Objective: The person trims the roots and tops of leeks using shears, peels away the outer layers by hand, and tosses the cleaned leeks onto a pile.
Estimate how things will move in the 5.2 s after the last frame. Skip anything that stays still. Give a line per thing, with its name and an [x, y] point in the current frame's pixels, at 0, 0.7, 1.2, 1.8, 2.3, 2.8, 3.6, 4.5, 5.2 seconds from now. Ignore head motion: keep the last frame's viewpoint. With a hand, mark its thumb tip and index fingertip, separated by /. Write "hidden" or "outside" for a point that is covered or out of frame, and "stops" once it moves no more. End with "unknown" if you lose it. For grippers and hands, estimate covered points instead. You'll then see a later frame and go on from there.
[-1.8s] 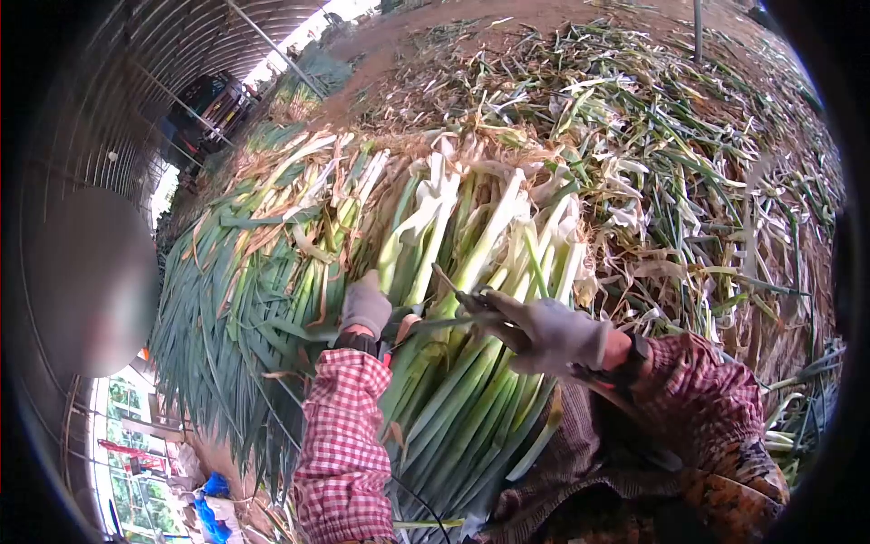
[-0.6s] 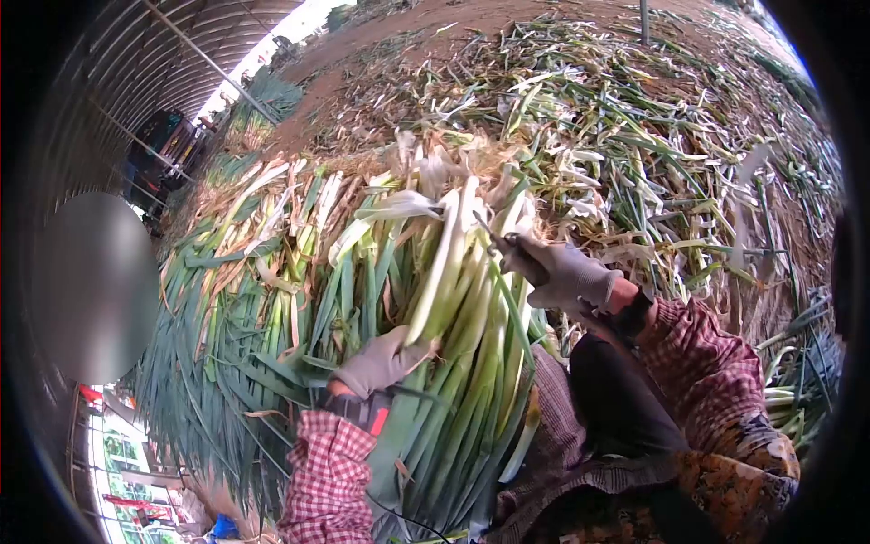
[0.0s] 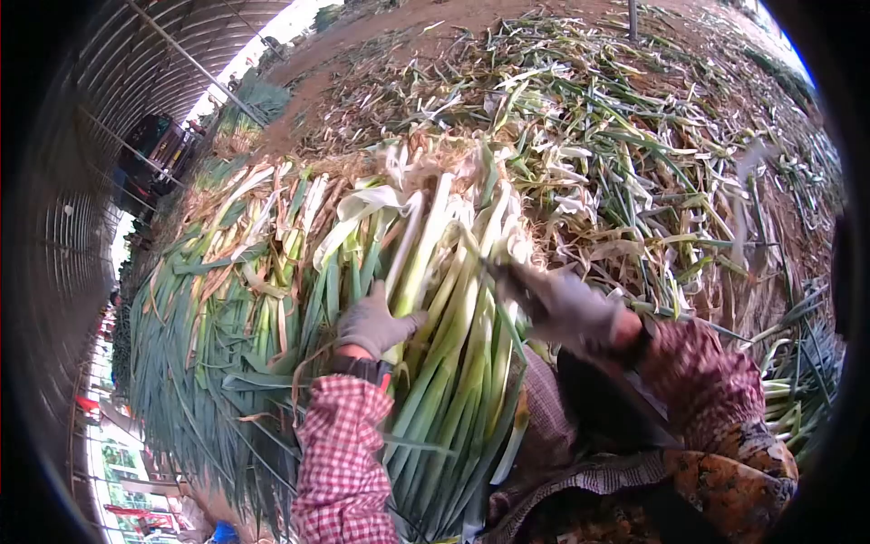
metal shears: [506, 276] [479, 299] [552, 247] [586, 289] [587, 316] hidden hidden hidden hidden
bunch of white-stemmed leeks: [459, 333] [459, 333] [459, 333] [459, 333] [459, 333] [459, 333] [604, 294] [496, 315] [529, 288]
thick white-stemmed leek: hidden [336, 273] [350, 285] stops
left hand: [418, 319]/[374, 286] [351, 308]/[320, 292] [449, 248]/[439, 247] [482, 259]/[455, 246] [510, 344]/[484, 330] [366, 109]/[391, 97] [501, 311]/[476, 298] [474, 272]/[445, 262] [492, 282]/[484, 270]
right hand: [535, 325]/[513, 278] [526, 340]/[499, 286] [587, 306]/[572, 240] [612, 343]/[599, 279] [598, 366]/[593, 311] [509, 302]/[519, 302] [636, 200]/[616, 194] [523, 222]/[494, 236] [592, 209]/[521, 201]

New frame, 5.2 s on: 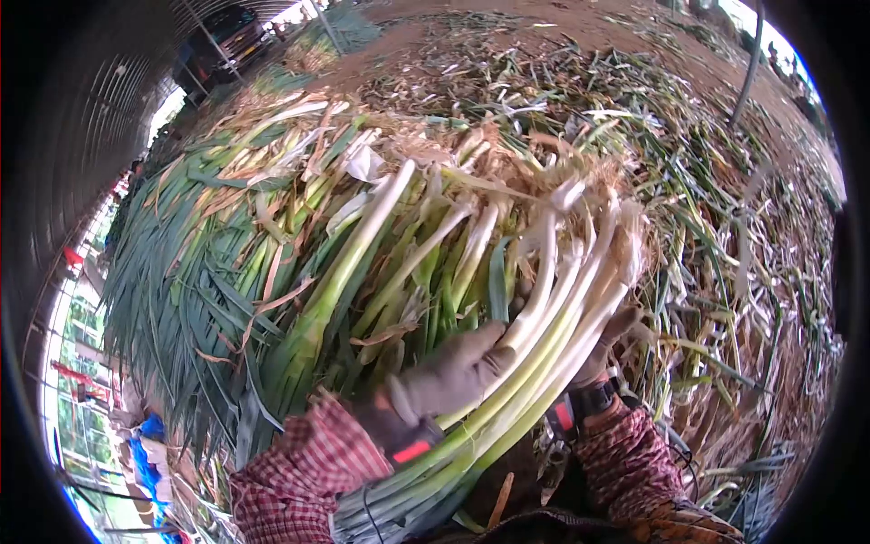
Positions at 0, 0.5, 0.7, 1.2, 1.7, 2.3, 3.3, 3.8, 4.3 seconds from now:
bunch of white-stemmed leeks: [537, 360] [478, 361] [436, 369] [448, 359] [475, 364] [575, 378] hidden outside [543, 515]
thick white-stemmed leek: [340, 272] [340, 272] [340, 272] [349, 256] [438, 280] hidden hidden hidden hidden
left hand: [503, 347]/[500, 325] [434, 305]/[429, 296] [443, 314]/[441, 306] [356, 277]/[332, 257] [432, 315]/[410, 293] [483, 367]/[485, 315] outside/[568, 539] outside/[490, 522] [478, 524]/[474, 522]
right hand: [640, 312]/[573, 269] [605, 298]/[527, 264] [600, 298]/[516, 271] [588, 293]/[506, 273] [608, 305]/[533, 272] [558, 319]/[516, 315] [616, 529]/[584, 513] [618, 454]/[643, 422] [617, 396]/[629, 363]

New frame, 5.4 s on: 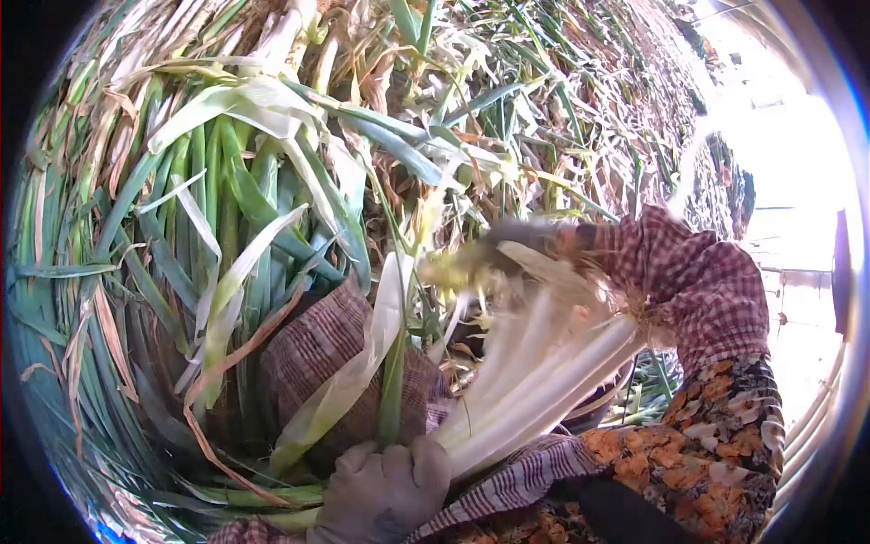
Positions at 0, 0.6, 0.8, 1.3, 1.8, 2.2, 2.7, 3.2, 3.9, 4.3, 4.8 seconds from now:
bunch of white-stemmed leeks: [506, 401] [509, 370] [509, 377] [502, 381] [497, 376] [501, 380] [474, 404] [451, 402] [435, 397] [431, 396] [425, 390]
left hand: [429, 452]/[425, 443] [420, 421]/[415, 408] [419, 431]/[417, 417] [410, 441]/[409, 423] [412, 424]/[410, 409] [435, 449]/[412, 407] [440, 474]/[412, 442] [417, 475]/[392, 445] [410, 469]/[382, 438] [406, 474]/[377, 440] [417, 474]/[382, 435]
right hand: [495, 234]/[485, 226] [561, 139]/[579, 120] [550, 270]/[571, 258] [530, 274]/[552, 269] [567, 234]/[555, 210] [634, 208]/[629, 205] [612, 269]/[614, 274] [610, 263]/[609, 264] [623, 189]/[617, 182] [625, 156]/[621, 144] [587, 196]/[577, 191]

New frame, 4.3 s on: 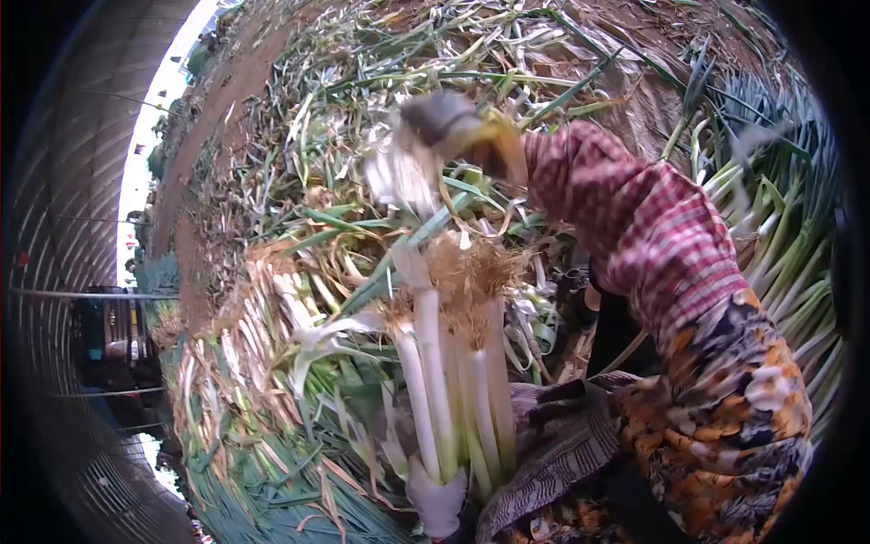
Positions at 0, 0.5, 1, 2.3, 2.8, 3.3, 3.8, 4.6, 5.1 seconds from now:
bunch of white-stemmed leeks: [459, 415] [446, 415] [444, 415] [498, 459] [522, 503] [493, 523] [490, 525] [491, 538] [491, 542]
left hand: [461, 467]/[430, 453] [457, 465]/[427, 450] [443, 469]/[429, 453] [505, 498]/[461, 486] [518, 510]/[499, 499] [517, 498]/[499, 496] [519, 506]/[499, 507] [515, 510]/[500, 510] [530, 523]/[515, 520]
right hand: [422, 156]/[414, 151] [453, 200]/[453, 200] [447, 162]/[438, 161] [432, 206]/[393, 191] [375, 363]/[365, 356] [380, 501]/[378, 525] [459, 460]/[444, 464] [302, 315]/[265, 310] [300, 446]/[290, 436]

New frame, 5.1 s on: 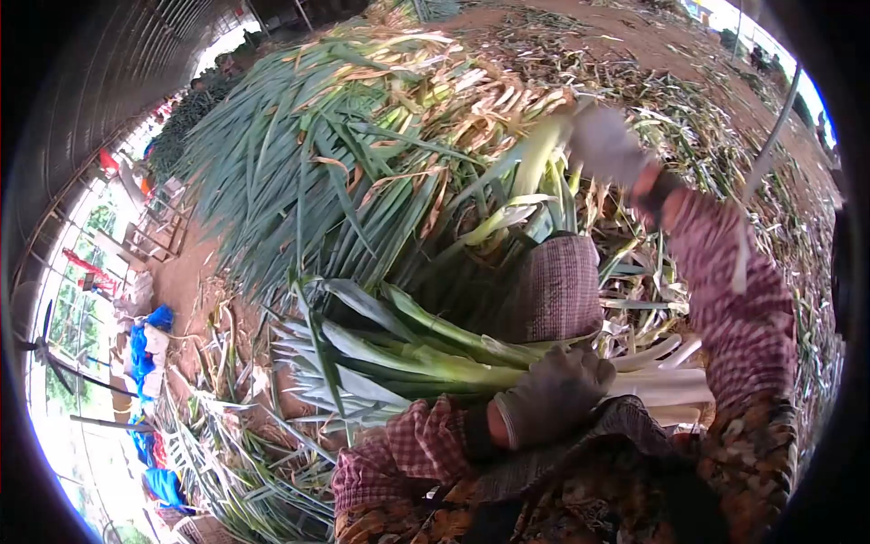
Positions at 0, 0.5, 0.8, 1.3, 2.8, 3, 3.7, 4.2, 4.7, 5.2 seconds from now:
bunch of white-stemmed leeks: [517, 374] [477, 359] [488, 360] [492, 441] [672, 334] [666, 330] [680, 348] hidden hidden hidden
left hand: [595, 391]/[589, 376] [533, 386]/[540, 354] [394, 410]/[395, 394] [330, 407]/[326, 386] [656, 290]/[639, 296] [651, 307]/[629, 313] [700, 321]/[684, 332] unknown
right hand: [577, 156]/[580, 147] [612, 321]/[608, 307] [592, 348]/[585, 330] [532, 456]/[487, 407] [696, 339]/[671, 337] [688, 338]/[664, 344] [665, 349]/[655, 334] unknown

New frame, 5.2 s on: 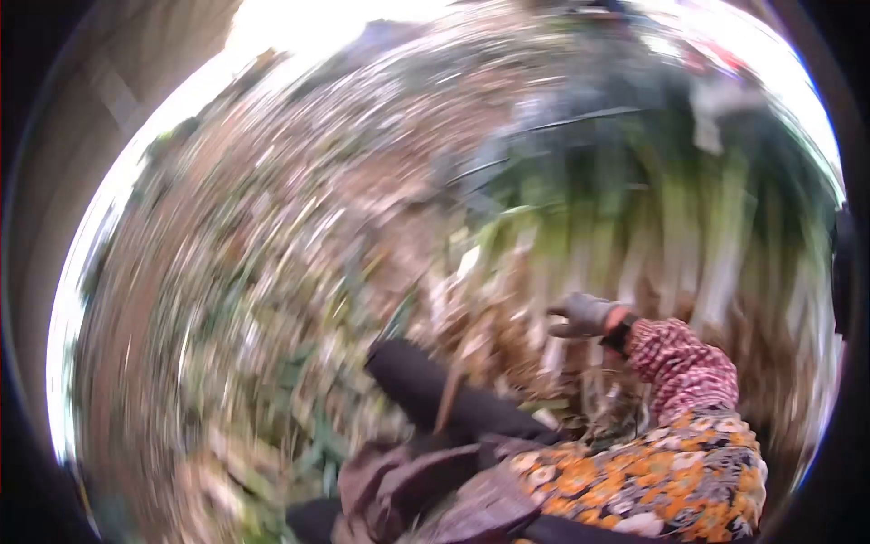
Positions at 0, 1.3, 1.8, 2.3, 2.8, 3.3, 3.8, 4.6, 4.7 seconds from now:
left hand: [360, 494]/[360, 498] outside outside outside outside outside outside [246, 493]/[255, 475] [279, 499]/[273, 492]
right hand: [555, 320]/[551, 301] [358, 471]/[357, 466] [265, 515]/[239, 511] [215, 361]/[212, 357] [312, 467]/[316, 459] [388, 493]/[390, 485] [368, 450]/[371, 445] [296, 484]/[277, 487] [321, 500]/[292, 489]

